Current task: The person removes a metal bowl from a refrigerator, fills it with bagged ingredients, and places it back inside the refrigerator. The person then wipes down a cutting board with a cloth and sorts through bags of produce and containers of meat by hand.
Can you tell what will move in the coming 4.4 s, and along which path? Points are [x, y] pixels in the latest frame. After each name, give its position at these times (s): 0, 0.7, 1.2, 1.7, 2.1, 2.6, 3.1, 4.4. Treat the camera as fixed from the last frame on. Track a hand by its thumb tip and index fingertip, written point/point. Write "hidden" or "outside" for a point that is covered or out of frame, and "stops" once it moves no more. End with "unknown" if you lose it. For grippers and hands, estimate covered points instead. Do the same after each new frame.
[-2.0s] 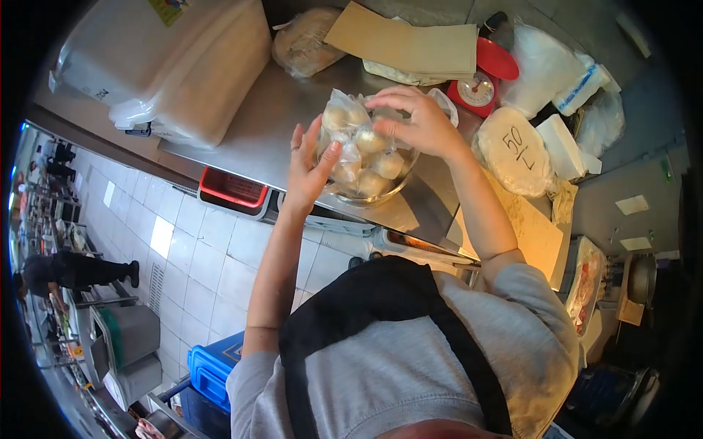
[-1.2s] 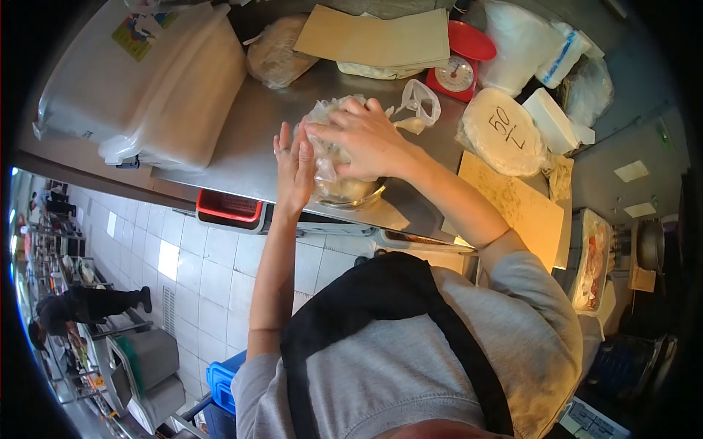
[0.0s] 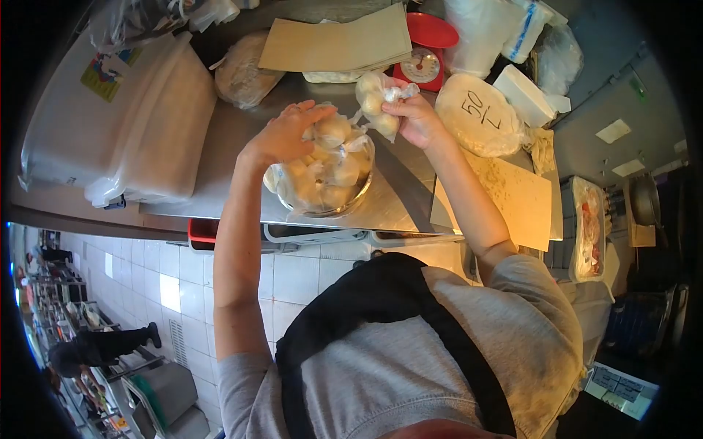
metal bowl of bagged buns: [325, 172] [325, 172] [325, 172] [325, 172] [325, 172] [323, 174] [310, 183] [110, 309]
knotted clear bag of buns: [379, 105] [382, 106] [327, 126] [330, 145] [330, 145] hidden hidden hidden
small knotted clear bag of buns: [332, 130] [324, 117] [276, 101] [307, 147] [295, 136] [296, 136] hidden hidden
left hand: [302, 142]/[330, 105] [318, 130]/[326, 103] [283, 113]/[276, 89] [315, 190]/[283, 129] [313, 223]/[262, 161] [272, 180]/[262, 177] [273, 181]/[287, 182] [114, 312]/[124, 311]
right hand: [384, 102]/[384, 78] [389, 98]/[390, 77] [334, 102]/[331, 97] [320, 109]/[311, 90] [310, 125]/[302, 116] [317, 87]/[314, 87] [301, 140]/[298, 112] [109, 289]/[108, 273]

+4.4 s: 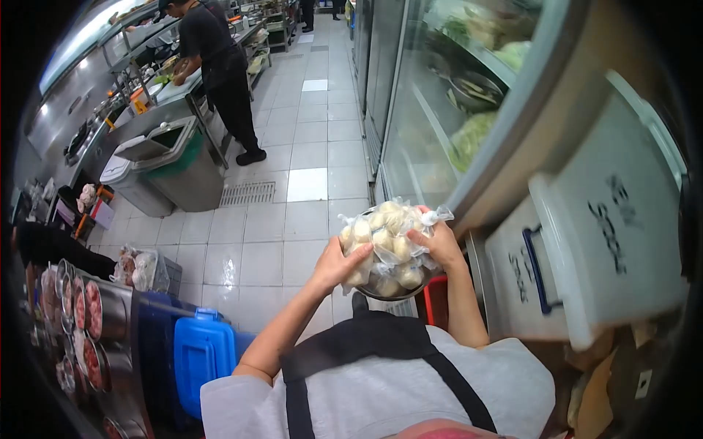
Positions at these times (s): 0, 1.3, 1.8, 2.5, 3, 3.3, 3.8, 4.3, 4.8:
metal bowl of bagged buns: [390, 258] [330, 31] [320, 17] [328, 6] [333, 4] [341, 6] [343, 10] stops
left hand: [369, 245]/[356, 241] [326, 38]/[322, 46] [318, 22]/[313, 29] [326, 12]/[324, 17] [332, 8]/[330, 12] [340, 9]/[338, 13] [343, 11]/[343, 15] stops
right hand: [408, 232]/[417, 208] [338, 35]/[349, 32] [330, 15]/[338, 19] [340, 3]/[344, 8] [346, 4]/[352, 9] [351, 6]/[359, 11] [354, 12]/[363, 17] stops

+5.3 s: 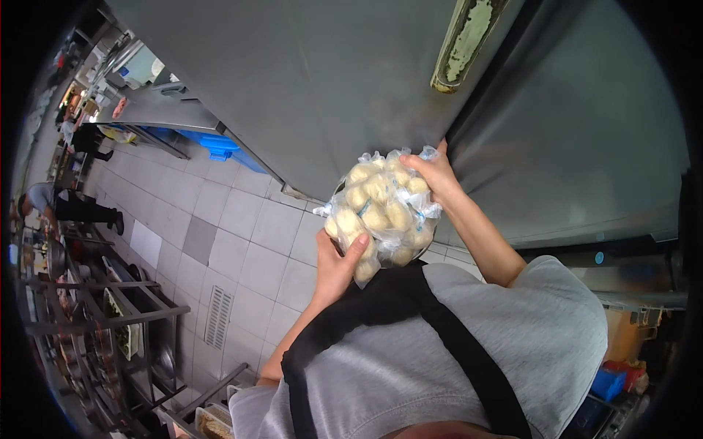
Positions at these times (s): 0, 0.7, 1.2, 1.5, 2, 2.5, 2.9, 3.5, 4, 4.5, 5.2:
metal bowl of bagged buns: [384, 216] [385, 213] [384, 215] [382, 207] [325, 44] outside outside outside outside outside outside
gray refrigerator door: [319, 88] [338, 97] [273, 61] [191, 86] [122, 75] stops
left hand: [365, 232]/[343, 222] [376, 235]/[356, 233] [384, 235]/[368, 230] [377, 228]/[363, 225] [302, 22]/[304, 35] outside outside outside outside [316, 5]/outside [260, 270]/[256, 265]
right hand: [404, 155]/[436, 137] [399, 149]/[411, 135] [377, 148]/[374, 151] [373, 138]/[369, 141] outside outside outside outside outside outside outside

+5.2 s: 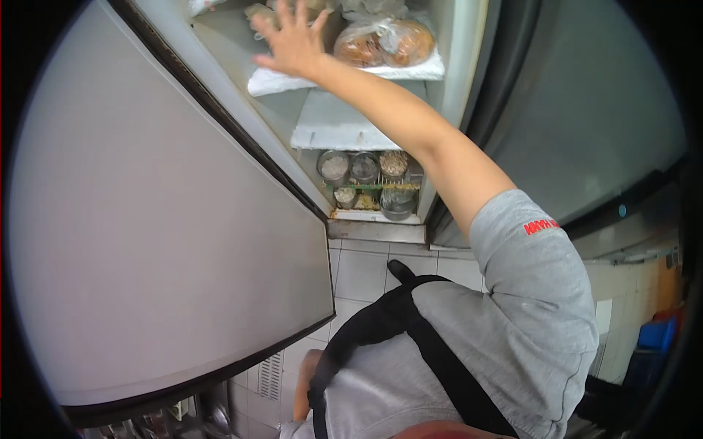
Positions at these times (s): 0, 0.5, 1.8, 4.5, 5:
gray refrigerator door: [159, 225] [196, 254] hidden hidden hidden
left hand: [322, 349]/[316, 344] [291, 346]/[286, 337] [494, 255]/[484, 238] unknown
right hand: [268, 46]/[271, 16] [443, 266]/[439, 249] [576, 386]/[581, 387] unknown

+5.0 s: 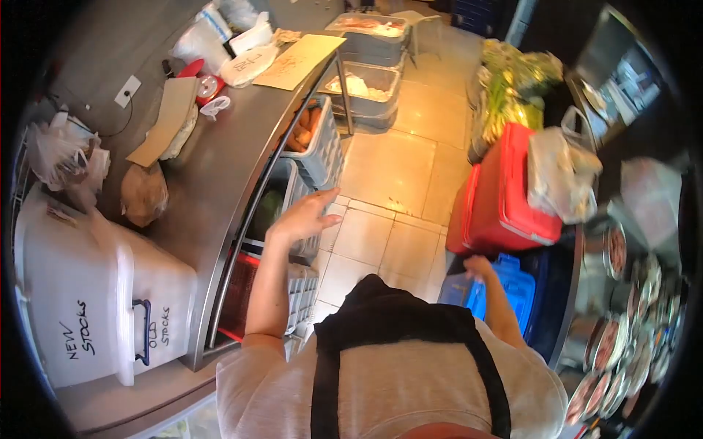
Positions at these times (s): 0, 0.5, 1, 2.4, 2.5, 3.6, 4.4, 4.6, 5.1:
yellowish wiping cloth: [287, 37] [287, 37] [287, 37] [225, 170] [216, 139] [290, 42] [312, 34] [315, 58] [307, 58]
stained cutting board: [299, 61] [299, 61] [299, 61] [299, 61] [299, 61] [301, 70] [297, 76] [287, 78] [287, 78]
small empty white plastic bag: [215, 106] [215, 106] [215, 106] [204, 222] [217, 233] [260, 90] [268, 73] [254, 83] [243, 81]
left hand: [337, 217]/[335, 187] [265, 92]/[268, 98] [261, 83]/[257, 89] [205, 221]/[199, 225] [208, 227]/[209, 232] [298, 74]/[283, 71] [278, 60]/[265, 60] [274, 55]/[264, 54] [266, 58]/[263, 56]
right hand: [465, 261]/[466, 268] [422, 91]/[422, 96] [330, 30]/[330, 31] [220, 167]/[213, 173] [213, 137]/[207, 138] [288, 33]/[285, 33] [313, 25]/[307, 22] [312, 43]/[305, 40] [302, 43]/[295, 42]

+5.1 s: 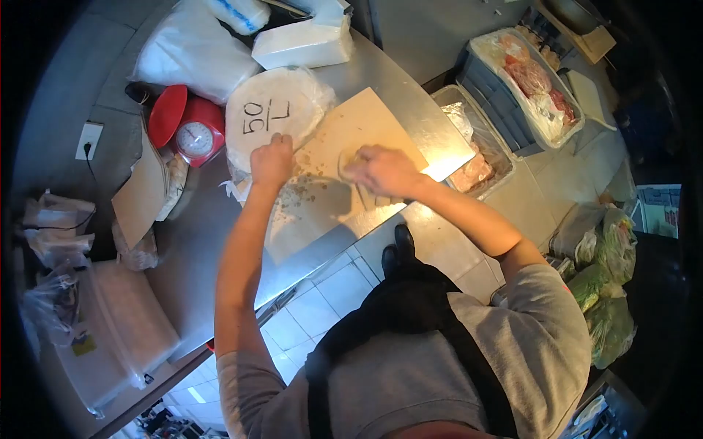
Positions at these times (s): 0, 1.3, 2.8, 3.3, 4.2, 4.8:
yellowish wiping cloth: [366, 179] [364, 113] [322, 76] stops
round wrapped package marked 50 L: [275, 116] [192, 286] [196, 321] stops
small empty white plastic bag: [236, 189] [158, 322] [455, 262] [550, 257] hidden hidden
left hand: [289, 149]/[284, 141] [164, 312]/[162, 312] [445, 265]/[452, 259] [545, 254]/[546, 248] [528, 133]/[522, 114] [499, 269]/[485, 272]
right hand: [359, 175]/[350, 160] [336, 150]/[337, 115] [461, 264]/[460, 260] [558, 266]/[558, 262] [611, 205]/[610, 203] [582, 167]/[578, 163]

